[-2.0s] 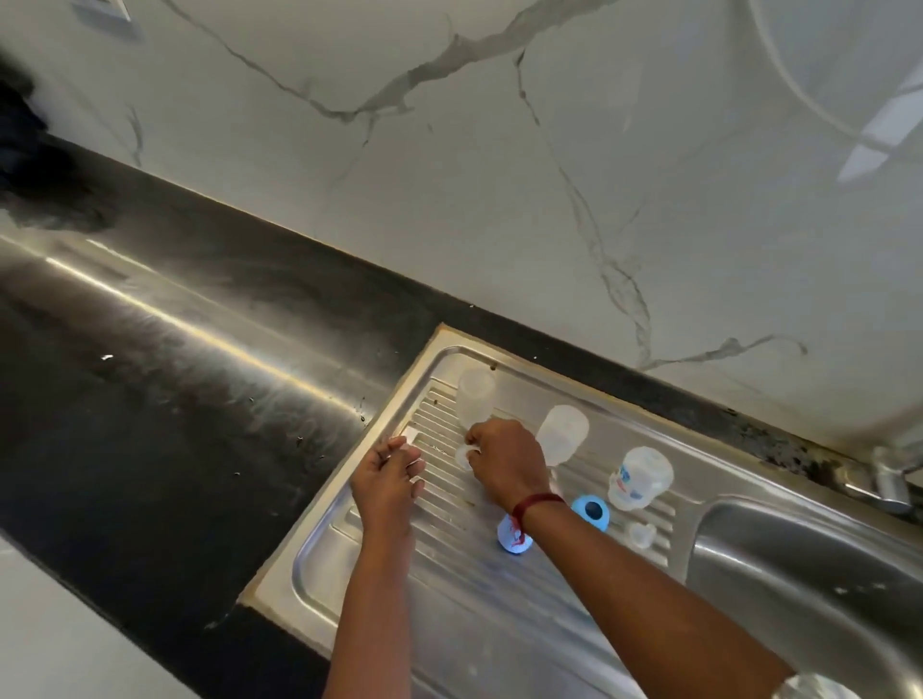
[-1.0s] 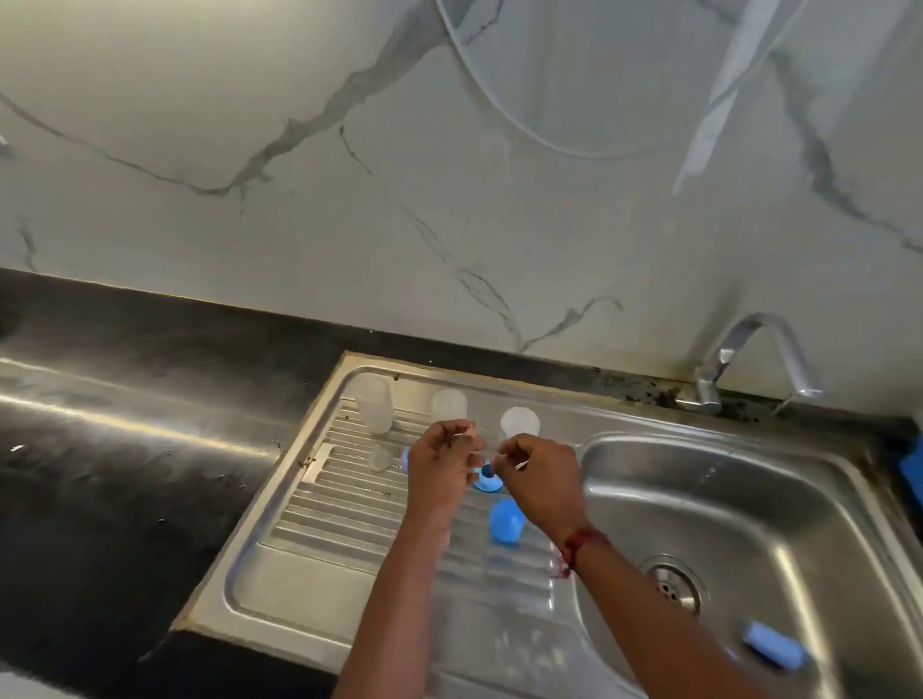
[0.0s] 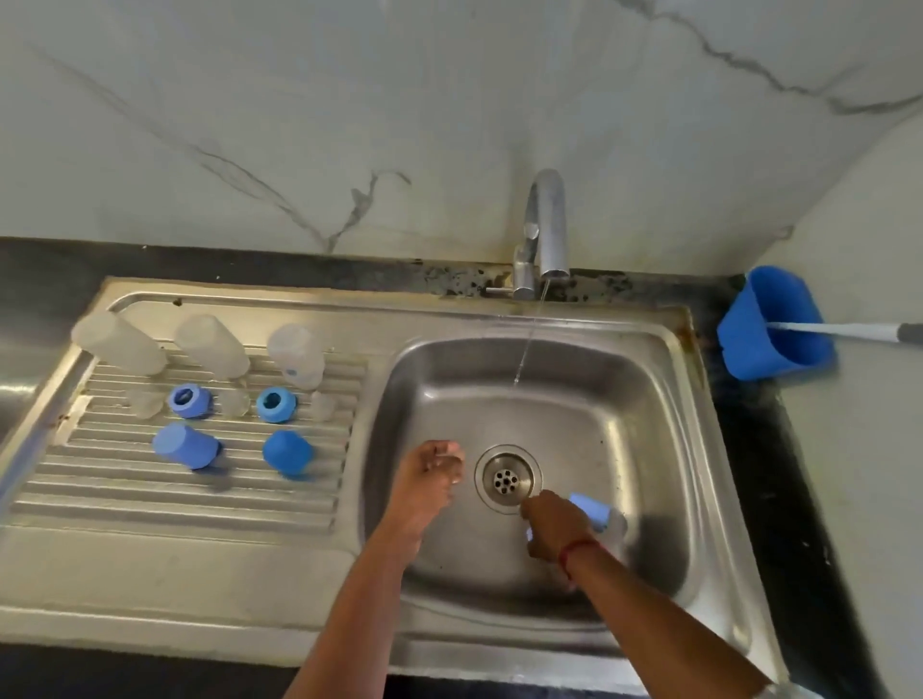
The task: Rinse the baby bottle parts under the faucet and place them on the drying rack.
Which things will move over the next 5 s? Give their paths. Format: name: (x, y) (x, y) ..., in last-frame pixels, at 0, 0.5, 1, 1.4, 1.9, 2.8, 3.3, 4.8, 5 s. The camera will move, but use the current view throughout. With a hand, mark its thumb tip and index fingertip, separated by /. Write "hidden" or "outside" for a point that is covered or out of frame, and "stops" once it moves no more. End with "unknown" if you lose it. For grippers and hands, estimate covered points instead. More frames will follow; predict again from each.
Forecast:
periwinkle bottle collar ring: (531, 533) (516, 454) (520, 363) (533, 355) (524, 351) (545, 343) (524, 347) (481, 435) (402, 412)
left hand: (461, 462)/(463, 451) (452, 436)/(454, 428) (507, 385)/(493, 349) (541, 366)/(534, 347) (495, 323)/(529, 375) (515, 375)/(518, 368) (461, 392)/(466, 390) (395, 434)/(398, 426) (313, 399)/(313, 395)
right hand: (537, 535)/(524, 512) (516, 476)/(508, 455) (522, 335)/(515, 375) (548, 321)/(533, 373) (518, 350)/(518, 334) (528, 359)/(536, 322) (528, 330)/(519, 338) (470, 457)/(472, 427) (383, 437)/(394, 409)

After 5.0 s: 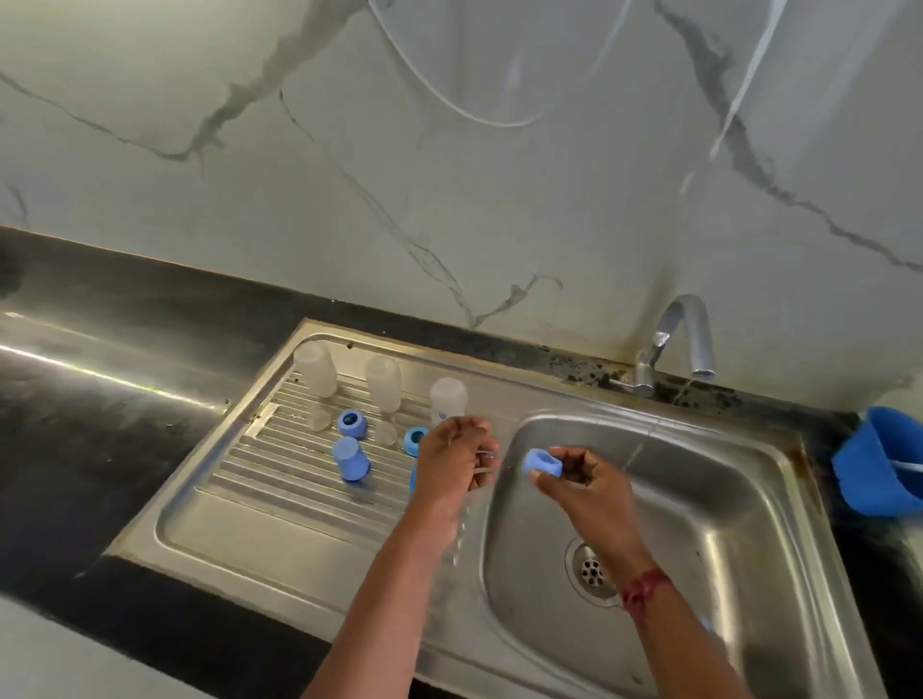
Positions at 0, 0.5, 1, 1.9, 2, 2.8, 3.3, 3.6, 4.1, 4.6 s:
periwinkle bottle collar ring: (542, 464) (318, 434) (273, 423) (277, 411) stops
periwinkle bottle cap: (680, 618) (680, 618) (680, 618) (680, 618) (680, 618) (672, 613) (667, 610) (631, 533) (631, 458) (638, 435)
left hand: (490, 432)/(493, 429) (262, 395)/(262, 393) (206, 391)/(210, 388) (320, 380)/(322, 376) (344, 388)/(346, 384) (609, 550)/(618, 546) (579, 525)/(586, 518) (571, 514)/(577, 509) (576, 477)/(580, 473) (618, 454)/(617, 426)
right hand: (535, 477)/(547, 457) (296, 443)/(305, 423) (270, 415)/(265, 415) (331, 409)/(339, 407) (364, 427)/(367, 420) (654, 609)/(643, 584) (677, 607)/(673, 596) (626, 548)/(631, 524) (622, 463)/(633, 437) (639, 440)/(646, 430)

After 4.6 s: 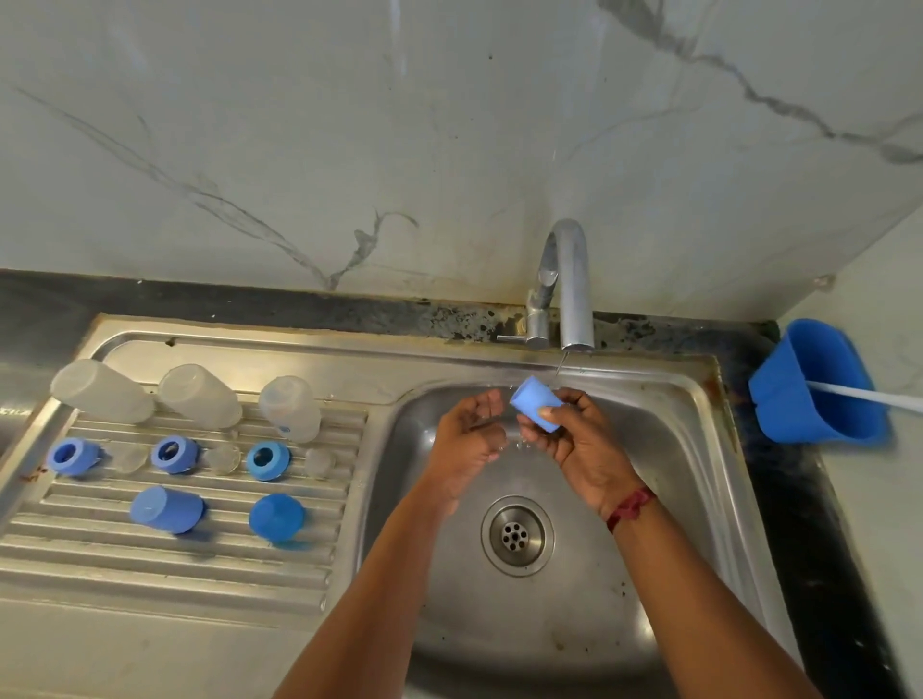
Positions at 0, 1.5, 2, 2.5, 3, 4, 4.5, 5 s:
periwinkle bottle cap: (537, 404) (538, 419) (540, 413) (541, 419) (547, 428) (545, 469) (442, 515) (64, 552)
left hand: (510, 439)/(508, 400) (467, 453)/(469, 440) (466, 465)/(468, 450) (463, 469)/(466, 456) (463, 475)/(466, 460) (452, 491)/(451, 496) (336, 551)/(338, 539) outside
right hand: (536, 413)/(544, 398) (516, 434)/(531, 406) (518, 434)/(536, 405) (525, 439)/(538, 409) (542, 447)/(550, 412) (547, 479)/(550, 457) (442, 532)/(448, 480) (55, 584)/(44, 532)

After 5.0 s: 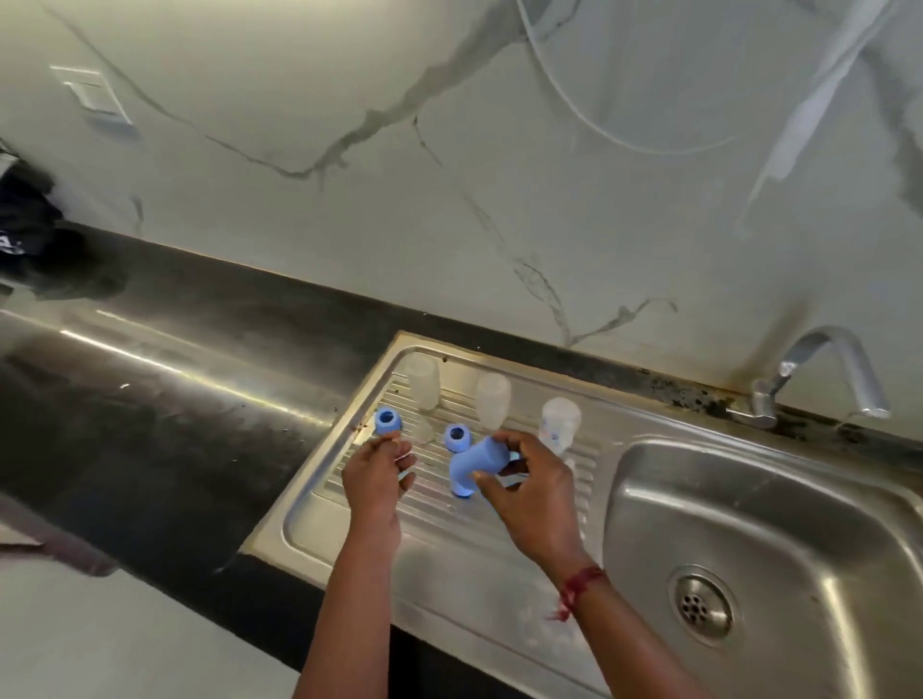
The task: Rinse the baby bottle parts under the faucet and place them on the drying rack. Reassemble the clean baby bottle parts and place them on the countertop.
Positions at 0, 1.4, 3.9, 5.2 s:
periwinkle bottle cap: (479, 463) (378, 454) stops
chrome faucet handle: (740, 412) (740, 412) (760, 402) (754, 399)
left hand: (401, 440)/(405, 437) (371, 392)/(373, 389) (715, 436)/(713, 430) (537, 441)/(536, 433)
right hand: (476, 481)/(488, 443) (383, 432)/(405, 400) (771, 419)/(768, 408) (582, 475)/(580, 467)

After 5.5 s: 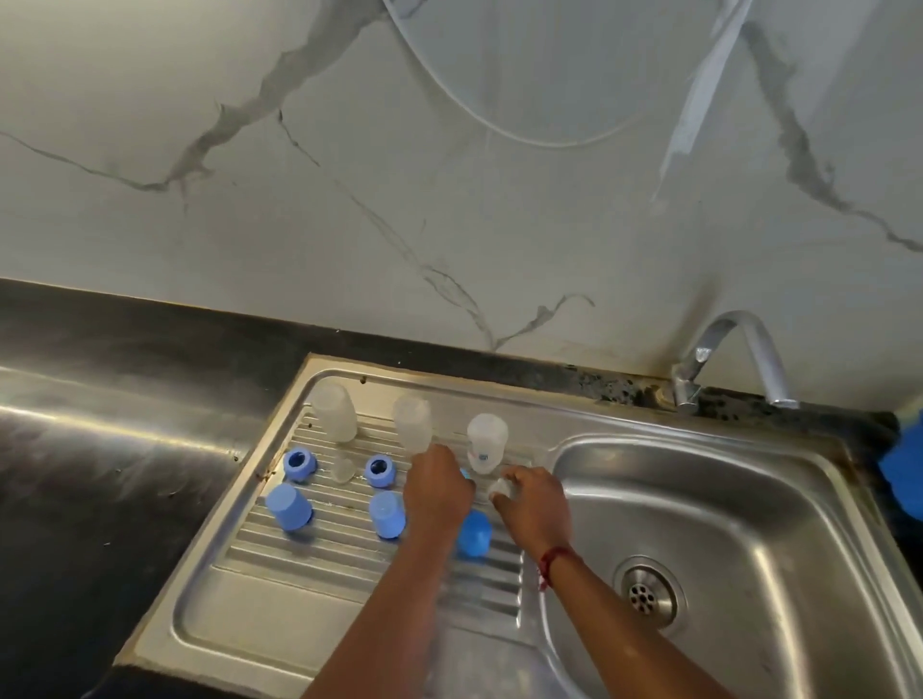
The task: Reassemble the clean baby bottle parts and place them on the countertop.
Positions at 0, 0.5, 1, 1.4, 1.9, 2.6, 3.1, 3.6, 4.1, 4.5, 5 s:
turquoise bottle collar ring: (466, 473) (465, 471) (527, 484) (542, 514) (561, 513) (567, 530) (585, 548) (587, 546) (592, 545) (580, 548) (580, 546)
clear silicone nipple: (500, 489) (520, 485) (579, 507) (584, 522) (582, 517) (575, 533) (587, 556) (589, 555) (598, 555) (586, 554) (603, 556)
left hand: (457, 474)/(449, 473) (462, 469)/(449, 467) (520, 486)/(533, 491) (545, 526)/(545, 508) (553, 513)/(566, 512) (564, 529)/(579, 537) (583, 548)/(596, 548) (591, 556)/(594, 545) (595, 551)/(600, 549) (568, 542)/(592, 543) (574, 511)/(588, 530)
right hand: (493, 494)/(498, 471) (527, 479)/(527, 478) (578, 499)/(591, 525) (578, 540)/(588, 516) (574, 532)/(585, 506) (572, 538)/(583, 507) (593, 560)/(585, 545) (592, 551)/(586, 542) (603, 550)/(589, 542) (614, 563)/(590, 536) (595, 551)/(585, 544)

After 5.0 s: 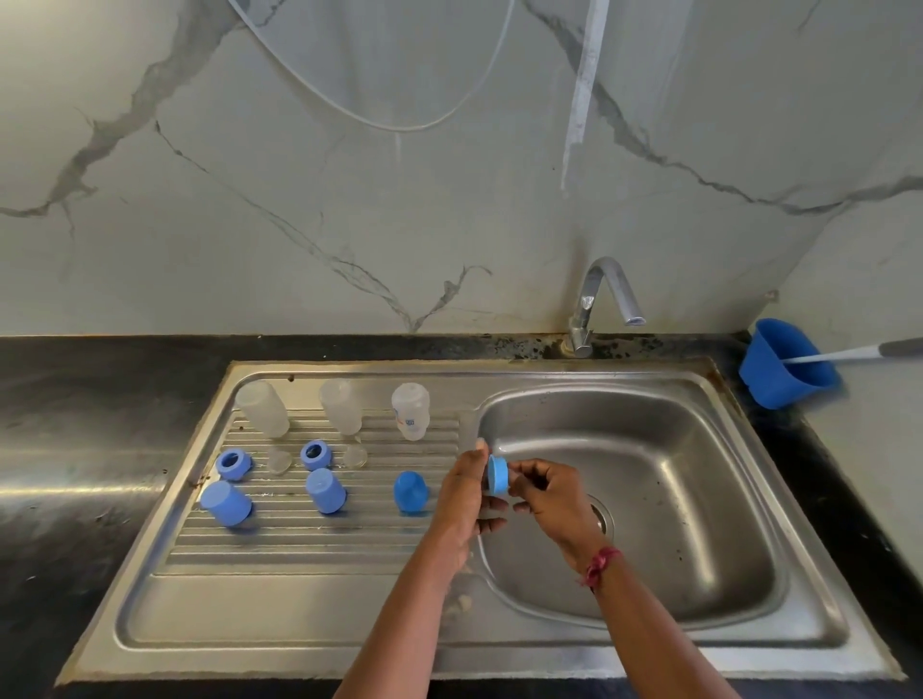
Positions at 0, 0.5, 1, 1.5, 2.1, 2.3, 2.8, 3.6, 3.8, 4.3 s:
turquoise bottle collar ring: (498, 476) (483, 457) (481, 471) (473, 470) (471, 467) (473, 471) (461, 466) (383, 434) (386, 420) (377, 421)
clear silicone nipple: (512, 476) (498, 458) (494, 469) (486, 472) (482, 468) (485, 470) (481, 460) (367, 427) (364, 429) (361, 438)
clear printed baby bottle: (411, 411) (411, 411) (411, 411) (411, 411) (411, 411) (411, 411) (411, 411) (411, 407) (408, 407) (444, 407)
left hand: (484, 443)/(501, 460) (503, 451)/(496, 444) (495, 461)/(503, 463) (466, 440)/(482, 484) (462, 445)/(476, 473) (469, 448)/(481, 475) (456, 438)/(474, 462) (400, 426)/(388, 420) (396, 419)/(381, 413) (393, 430)/(378, 424)
right hand: (509, 476)/(499, 471) (513, 470)/(500, 470) (508, 472)/(493, 465) (477, 481)/(476, 456) (493, 471)/(482, 465) (486, 469)/(477, 463) (476, 469)/(475, 442) (422, 415)/(403, 375) (411, 418)/(386, 380) (446, 423)/(451, 380)

